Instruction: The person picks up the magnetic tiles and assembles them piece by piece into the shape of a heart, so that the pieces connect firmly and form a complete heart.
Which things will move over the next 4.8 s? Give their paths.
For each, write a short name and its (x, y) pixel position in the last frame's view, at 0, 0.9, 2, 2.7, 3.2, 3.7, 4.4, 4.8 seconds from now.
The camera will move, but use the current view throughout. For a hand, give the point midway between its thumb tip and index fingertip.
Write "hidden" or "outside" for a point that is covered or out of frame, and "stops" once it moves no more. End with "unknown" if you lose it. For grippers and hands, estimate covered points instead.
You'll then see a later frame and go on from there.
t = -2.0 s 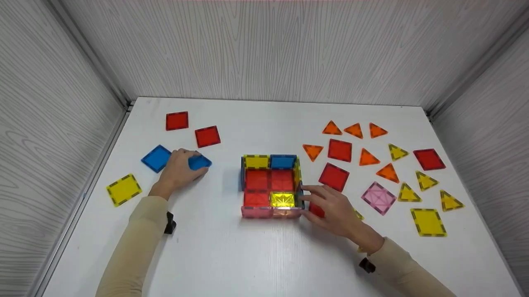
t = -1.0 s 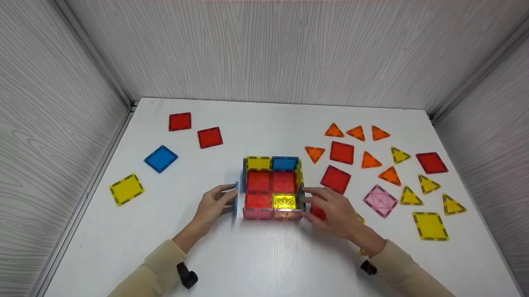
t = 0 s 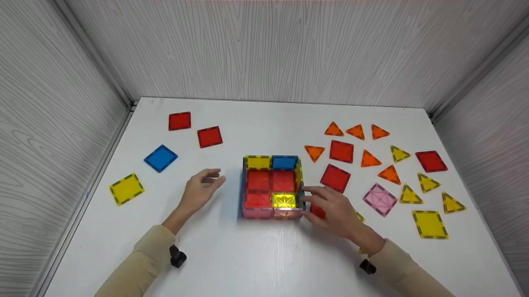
yellow square tile: (126, 189) (128, 189) (199, 166) (257, 167) stops
left hand: (220, 171) (137, 183) (201, 165) (258, 169) (253, 159) (196, 142) (166, 150) (165, 153)

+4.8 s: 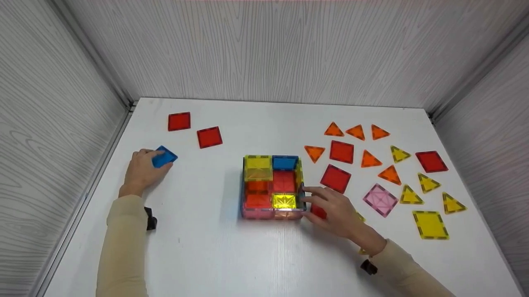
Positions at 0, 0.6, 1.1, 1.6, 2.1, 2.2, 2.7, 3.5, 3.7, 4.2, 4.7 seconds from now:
blue square tile: (162, 157) (183, 152) (229, 147) (272, 159) (290, 166) (290, 166) stops
left hand: (164, 154) (185, 150) (232, 146) (274, 161) (292, 167) (291, 167) (288, 168) (227, 137) (217, 135) (209, 134) (210, 135)

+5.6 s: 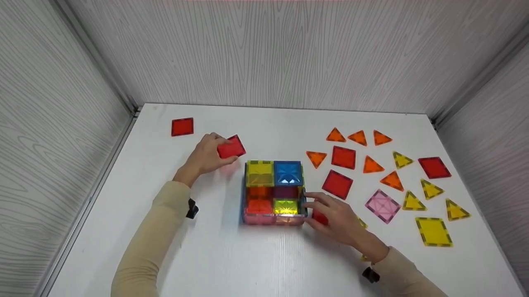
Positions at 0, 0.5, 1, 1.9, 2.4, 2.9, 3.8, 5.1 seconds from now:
red square tile: (231, 148) (253, 167) (260, 199) stops
red square tile: (182, 126) (182, 126) (182, 126) (182, 126) (182, 126) (182, 127) (183, 133) (206, 162)
left hand: (231, 148) (253, 169) (262, 199) (258, 195) (217, 142) (196, 137) (193, 142) (208, 159)

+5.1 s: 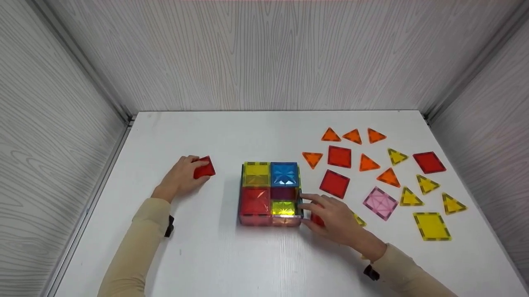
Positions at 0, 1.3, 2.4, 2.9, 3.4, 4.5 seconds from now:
yellow square tile: (257, 175) (257, 175) (257, 175) (257, 175) (257, 175) (212, 143)
blue square tile: (284, 175) (284, 175) (284, 175) (284, 175) (284, 175) (237, 143)
red square tile: (255, 201) (255, 201) (255, 201) (255, 201) (255, 201) (209, 165)
red square tile: (203, 167) (264, 187) (285, 201) (283, 200) (283, 200) (235, 165)
multicolored magnetic tile box: (271, 194) (271, 194) (271, 194) (271, 194) (267, 193) (224, 162)
left hand: (204, 165) (264, 188) (288, 203) (276, 201) (251, 199) (205, 167)
right hand: (297, 211) (296, 211) (296, 212) (297, 210) (291, 207) (243, 170)

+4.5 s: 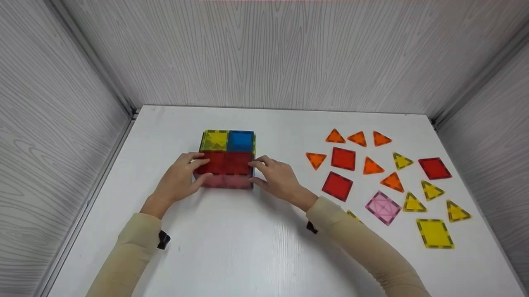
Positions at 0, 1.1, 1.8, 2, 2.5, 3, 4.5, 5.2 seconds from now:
yellow square tile: (215, 140) (208, 123) stops
blue square tile: (241, 141) (233, 123) stops
red square tile: (212, 162) (204, 142) stops
red square tile: (238, 163) (230, 142) stops
multicolored magnetic tile box: (226, 159) (219, 141) stops
yellow triangle tile: (353, 216) (353, 216) (353, 216) (355, 224) (355, 224) (314, 205) (265, 202) (266, 202)
left hand: (208, 164) (200, 146) (202, 146) (202, 145) (202, 146) (202, 146) (233, 168) (263, 199)
right hand: (245, 168) (260, 159) (338, 210) (338, 219) (341, 223) (304, 202) (292, 171) (311, 162)

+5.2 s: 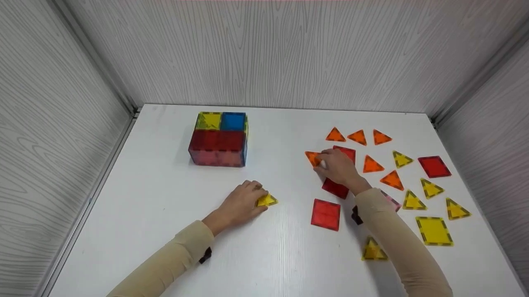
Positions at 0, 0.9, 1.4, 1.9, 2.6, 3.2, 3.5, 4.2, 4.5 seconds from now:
orange triangle tile: (314, 158) (278, 188) stops
yellow triangle tile: (374, 251) (374, 251) (374, 251) (374, 251) (373, 247) (356, 223) (329, 203) (295, 190) (289, 189)
right hand: (311, 160) (278, 189) (305, 191) (363, 219) (362, 241) (349, 215) (322, 198) (289, 187) (284, 185)

